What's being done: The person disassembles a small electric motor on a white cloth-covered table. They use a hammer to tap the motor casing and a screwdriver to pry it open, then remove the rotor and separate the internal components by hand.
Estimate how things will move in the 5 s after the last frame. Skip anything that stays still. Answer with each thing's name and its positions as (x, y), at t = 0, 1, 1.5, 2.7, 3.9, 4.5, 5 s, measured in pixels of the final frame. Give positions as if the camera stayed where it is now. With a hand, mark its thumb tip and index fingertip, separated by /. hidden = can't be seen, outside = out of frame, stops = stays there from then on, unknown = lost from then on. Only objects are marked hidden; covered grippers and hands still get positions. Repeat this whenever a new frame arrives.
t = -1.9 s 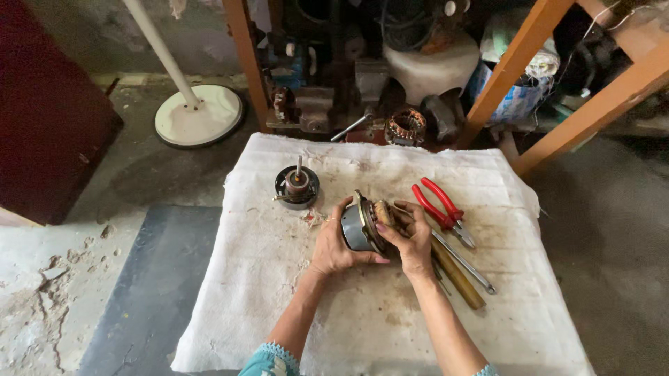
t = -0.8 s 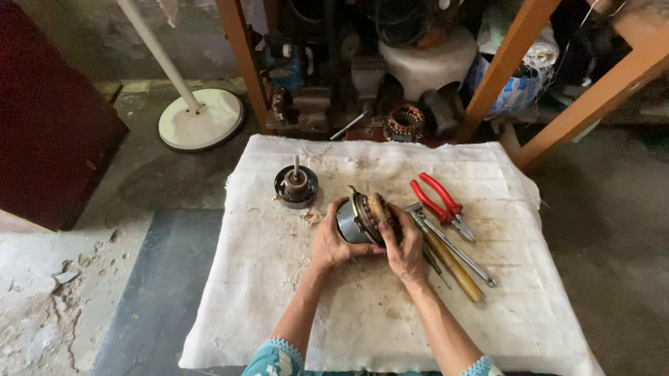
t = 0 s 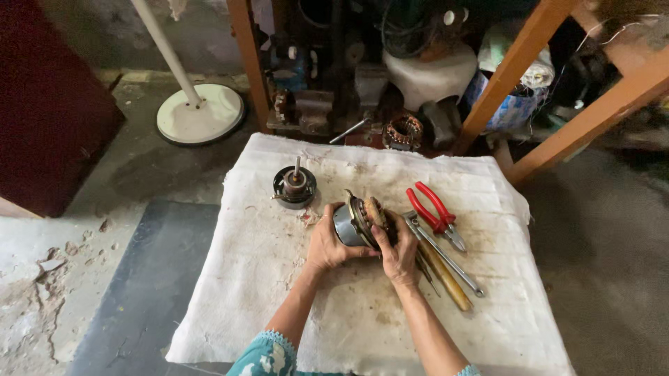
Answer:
left hand: (374, 252)/(342, 204) (372, 248)/(341, 201) (376, 245)/(340, 203) (365, 260)/(356, 251) (355, 228)/(357, 224) (350, 224)/(353, 230) (347, 228)/(348, 233)
right hand: (374, 226)/(383, 211) (371, 229)/(397, 200) (372, 219)/(394, 189) (350, 233)/(374, 184) (413, 247)/(422, 233) (417, 249)/(424, 237) (415, 250)/(429, 244)

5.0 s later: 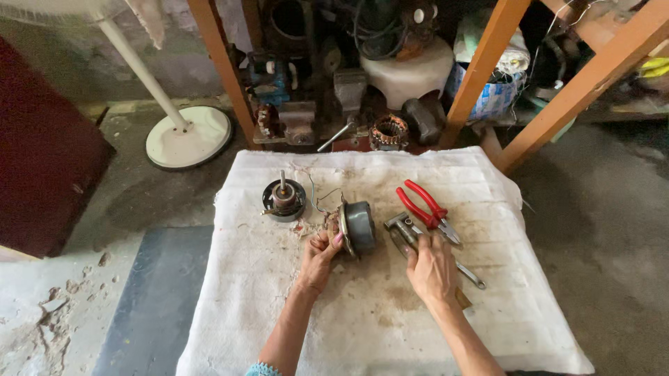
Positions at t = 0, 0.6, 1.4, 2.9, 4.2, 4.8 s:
grey motor casing with stator windings: (351, 228) (351, 227) (352, 227) (344, 213) (351, 226) (343, 230)
wooden-handled hammer: (408, 233) (408, 233) (426, 258) (393, 266) (402, 279) (388, 273)
left hand: (340, 237)/(341, 241) (341, 235)/(341, 244) (344, 239)/(345, 244) (326, 223)/(334, 234) (335, 221)/(339, 210) (336, 246)/(332, 240)
right hand: (411, 250)/(423, 241) (399, 254)/(410, 243) (406, 249)/(414, 241) (368, 257)/(378, 247) (383, 279)/(390, 264) (374, 263)/(380, 250)

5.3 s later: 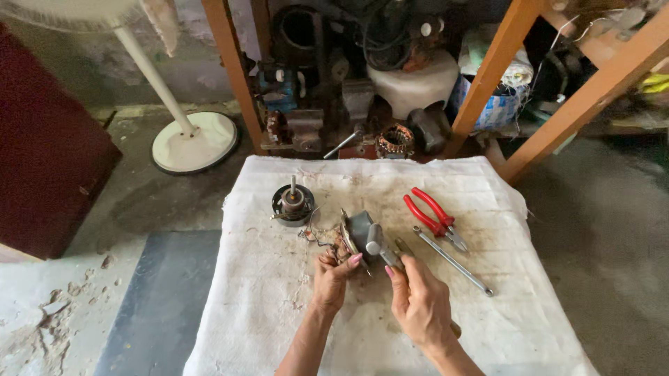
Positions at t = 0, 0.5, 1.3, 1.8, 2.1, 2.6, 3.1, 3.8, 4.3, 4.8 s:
grey motor casing with stator windings: (355, 238) (362, 241) (356, 234) (365, 236) (373, 238) (373, 236) (372, 244) (368, 241) stops
wooden-handled hammer: (403, 274) (417, 258) (433, 241) (437, 258) (436, 258) (442, 278) stops
screwdriver with translucent yellow handle: (405, 249) (405, 249) (405, 249) (405, 249) hidden hidden hidden (421, 240) (440, 212) (349, 199)
left hand: (357, 259)/(347, 250) (366, 254)/(362, 247) (357, 243)/(353, 227) (381, 261)/(366, 250) (386, 260)/(379, 247) (396, 254)/(355, 212) (392, 259)/(351, 221) (392, 256)/(344, 220) (390, 256)/(346, 220) (384, 255)/(345, 221)
right hand: (392, 268)/(399, 257) (409, 252)/(420, 262) (429, 238)/(431, 238) (417, 243)/(427, 237) (415, 245)/(426, 240) (405, 269)/(412, 252) (408, 275)/(414, 254) (428, 252)/(435, 236) (486, 231)/(513, 217) (391, 229)/(401, 212)

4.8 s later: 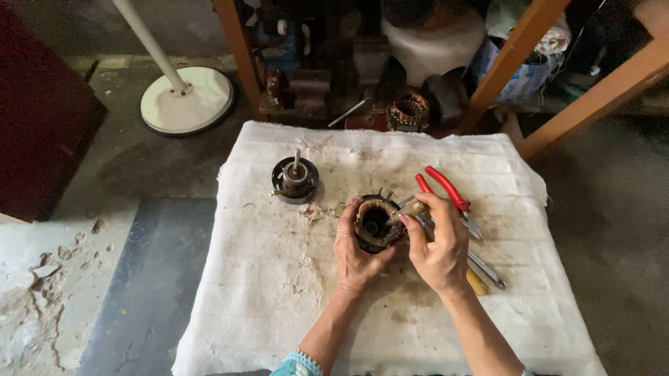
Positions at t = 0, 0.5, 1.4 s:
screwdriver with translucent yellow handle: (408, 211) (393, 208) (395, 213)
right hand: (408, 214)/(421, 196) (392, 209)/(402, 192) (393, 214)/(403, 198)

